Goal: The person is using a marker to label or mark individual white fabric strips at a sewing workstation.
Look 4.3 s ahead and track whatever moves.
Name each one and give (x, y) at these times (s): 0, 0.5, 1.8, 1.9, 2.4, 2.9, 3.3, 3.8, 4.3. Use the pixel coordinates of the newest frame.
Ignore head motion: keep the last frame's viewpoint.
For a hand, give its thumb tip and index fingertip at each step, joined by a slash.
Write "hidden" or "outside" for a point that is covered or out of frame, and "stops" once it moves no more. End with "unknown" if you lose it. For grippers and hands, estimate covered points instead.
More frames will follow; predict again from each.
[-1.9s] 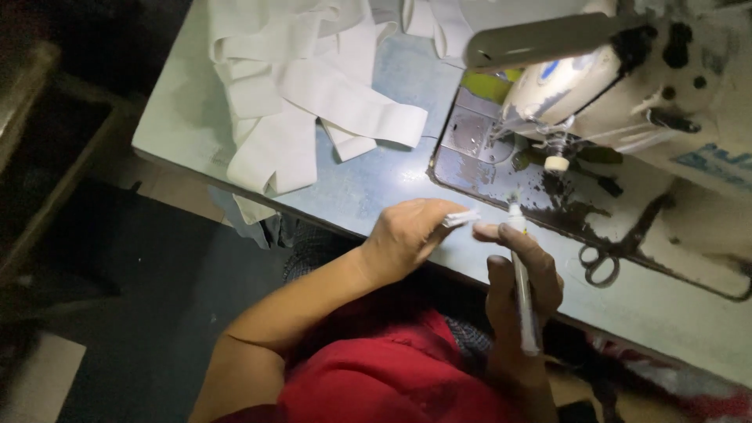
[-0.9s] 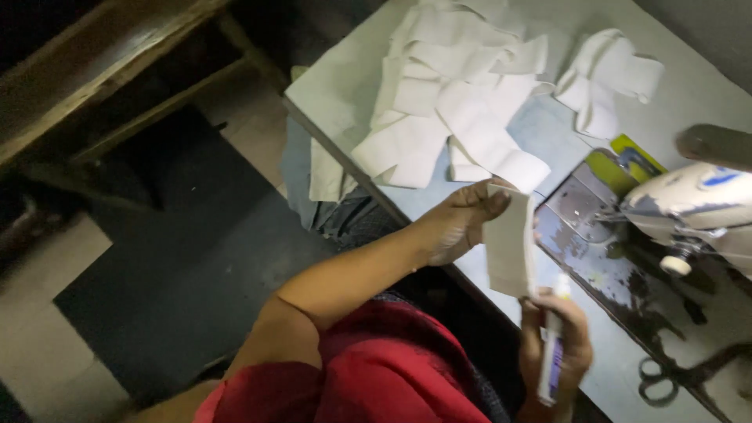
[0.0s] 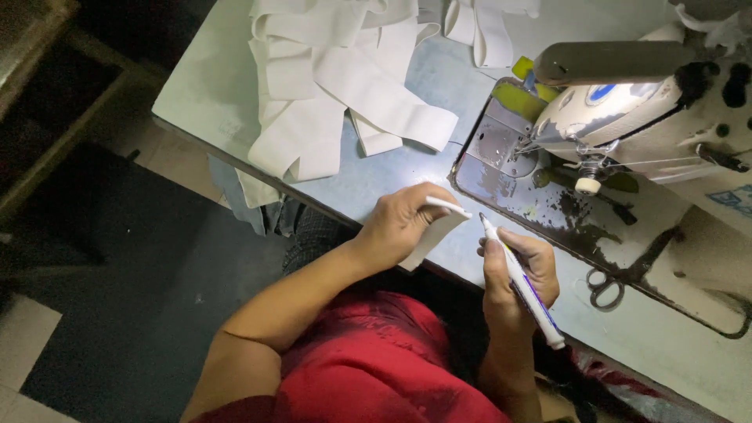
white marker pen with purple label: (522, 282) (512, 284) (534, 279) (554, 266) (531, 277) (526, 276) (504, 278) (542, 289) (538, 289)
white fabric strip: (436, 228) (443, 243) (433, 283) (447, 239) (451, 218) (437, 236) (444, 242) (466, 215) (513, 45)
white fabric strip: (383, 99) (383, 99) (383, 99) (383, 99) (383, 99) (383, 99) (383, 99) (383, 99) (399, 110)
left hand: (451, 208)/(457, 202) (442, 190)/(455, 207) (456, 257)/(458, 266) (449, 224)/(450, 221) (446, 212)/(452, 205) (440, 187)/(454, 197) (442, 199)/(446, 212) (462, 174)/(461, 183) (446, 153)/(445, 130)
right hand: (491, 239)/(503, 233) (476, 241)/(498, 239) (503, 269)/(502, 241) (552, 271)/(531, 222) (497, 240)/(510, 237) (494, 241)/(507, 235) (476, 235)/(489, 232) (520, 255)/(542, 255) (518, 260)/(524, 243)

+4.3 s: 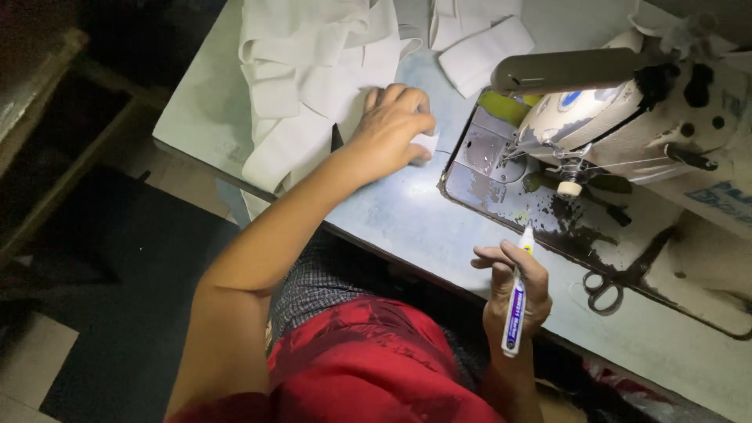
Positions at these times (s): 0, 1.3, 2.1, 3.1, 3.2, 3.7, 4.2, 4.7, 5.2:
white marker pen with purple label: (518, 290) (504, 264) (515, 298) (526, 268) (518, 266) (548, 297) (534, 292) (510, 290) (527, 285)
white fabric strip: (382, 121) (439, 256) (471, 260) (462, 247) (459, 249) (459, 233) (463, 229) (462, 231) (455, 239)
left hand: (430, 160)/(427, 138) (450, 259)/(475, 233) (462, 224)/(494, 255) (465, 202)/(483, 222) (464, 204)/(488, 222) (463, 213)/(483, 209) (461, 217)/(484, 211) (456, 220)/(479, 209) (457, 226)/(476, 216)
right hand: (497, 262)/(503, 245) (461, 254)/(488, 230) (476, 263)/(491, 273) (494, 236)/(517, 233) (490, 234)/(509, 232) (525, 254)/(531, 247) (505, 246)/(516, 242) (475, 253)/(488, 248) (492, 250)/(505, 234)

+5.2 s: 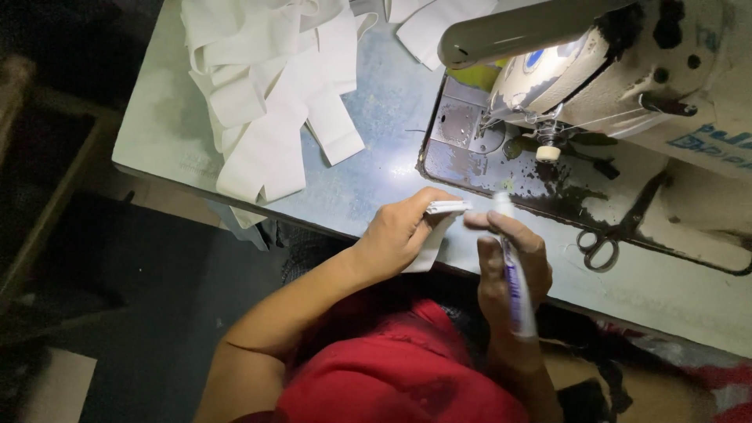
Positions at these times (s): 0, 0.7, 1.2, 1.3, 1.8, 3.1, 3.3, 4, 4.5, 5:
white marker pen with purple label: (513, 266) (513, 269) (506, 277) (505, 276) (505, 273) (510, 259) (541, 263) (518, 269) (478, 276) (529, 290)
white fabric strip: (436, 227) (428, 202) (422, 224) (423, 223) (420, 237) (417, 272) (425, 212) (418, 227) (432, 240) hidden
left hand: (437, 212)/(456, 199) (390, 173)/(396, 166) (435, 208)/(444, 205) (434, 210)/(444, 205) (410, 187)/(430, 197) (430, 244)/(440, 246) (429, 209)/(436, 198) (407, 191)/(430, 185) (420, 203)/(440, 196) (430, 119)/(412, 65)
right hand: (474, 234)/(485, 216) (471, 247)/(489, 243) (470, 237)/(484, 231) (465, 238)/(481, 232) (467, 238)/(480, 233) (476, 245)/(483, 222) (524, 243)/(516, 213) (489, 236)/(491, 227) (450, 235)/(460, 230) (490, 260)/(502, 250)

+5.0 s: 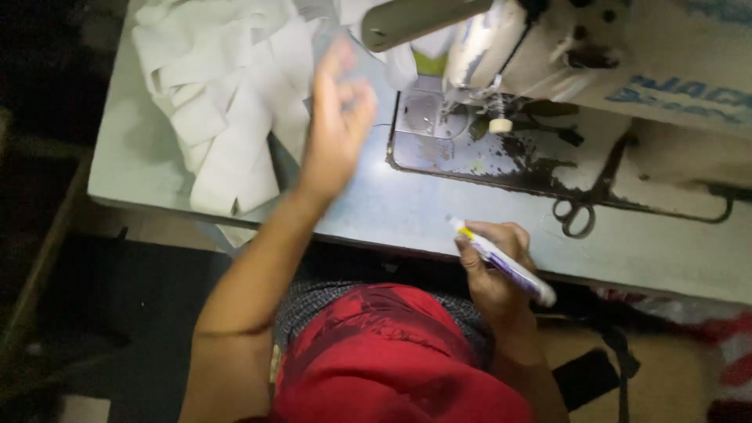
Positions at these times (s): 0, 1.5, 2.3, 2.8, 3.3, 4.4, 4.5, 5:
white marker pen with purple label: (502, 262) (437, 204) (438, 207) (412, 197) (411, 196) (467, 284) (475, 275) (454, 254)
black smartphone: hidden (614, 376) (603, 383) (601, 383) (601, 382) outside stops
left hand: (377, 107)/(355, 58) (437, 202)/(438, 195) (438, 205)/(435, 195) (403, 188)/(412, 181) (400, 185)/(410, 177) (452, 276)/(462, 247) (394, 223)/(399, 201) (246, 131)/(233, 116)
right hand: (462, 239)/(471, 227) (575, 367)/(628, 398) (645, 393)/(637, 398) (644, 392)/(640, 396) (656, 399)/(644, 407) (451, 300)/(467, 272) (452, 296)/(464, 274) (427, 258)/(423, 247)

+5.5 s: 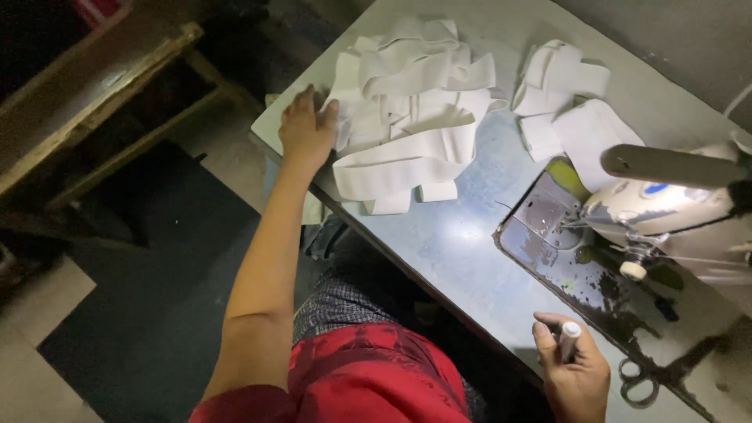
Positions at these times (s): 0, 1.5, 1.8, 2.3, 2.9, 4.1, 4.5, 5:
white marker pen with purple label: (568, 343) (525, 329) (516, 360) (557, 351) (585, 323) (581, 335) (607, 344) (578, 384)
white fabric strip: hidden (479, 246) (481, 261) (506, 272) (513, 308) (517, 305) (528, 306) (546, 315)
left hand: (332, 101)/(311, 84) (481, 265)/(485, 293) (466, 208)/(462, 213) (503, 251)/(485, 249) (497, 313)/(480, 308) (522, 294)/(542, 259) (547, 281)/(532, 281) (547, 275)/(559, 328)
right hand: (538, 328)/(537, 321) (514, 326)/(513, 303) (504, 343)/(504, 323) (530, 342)/(535, 319) (554, 299)/(558, 283) (568, 304)/(571, 299) (583, 310)/(577, 293) (560, 327)/(562, 321)

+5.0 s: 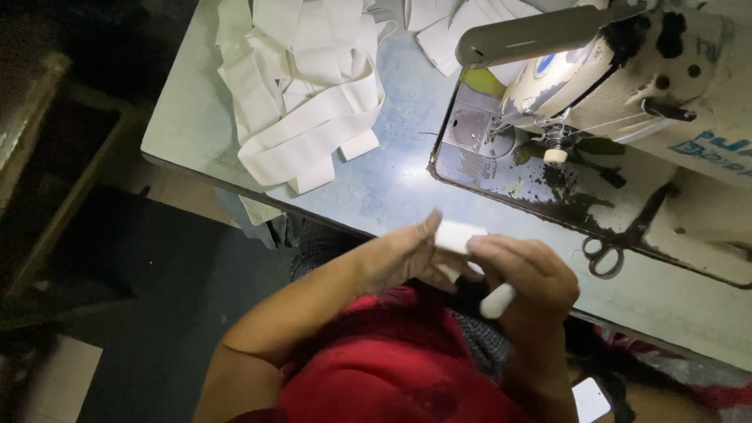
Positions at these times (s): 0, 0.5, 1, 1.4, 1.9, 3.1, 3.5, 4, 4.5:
white marker pen with purple label: (499, 300) (455, 331) (524, 294) (522, 247) (536, 248) (537, 256) (512, 269) (507, 241) (563, 254)
white fabric strip: (456, 244) (414, 174) (442, 218) (455, 238) (457, 221) (457, 200) (459, 196) (460, 210) (469, 224)
left hand: (441, 205)/(478, 250) (412, 78)/(422, 62) (473, 171)/(485, 167) (463, 192)/(490, 205) (470, 202)/(480, 194) (462, 201)/(471, 191) (458, 202)/(467, 186) (466, 215)/(473, 192) (426, 229)/(440, 220)
right hand: (471, 251)/(470, 245) (442, 293)/(431, 290) (473, 258)/(476, 256) (491, 214)/(499, 208) (511, 210)/(509, 200) (499, 219)/(515, 217) (468, 233)/(486, 230) (473, 227)/(480, 216) (527, 222)/(544, 240)

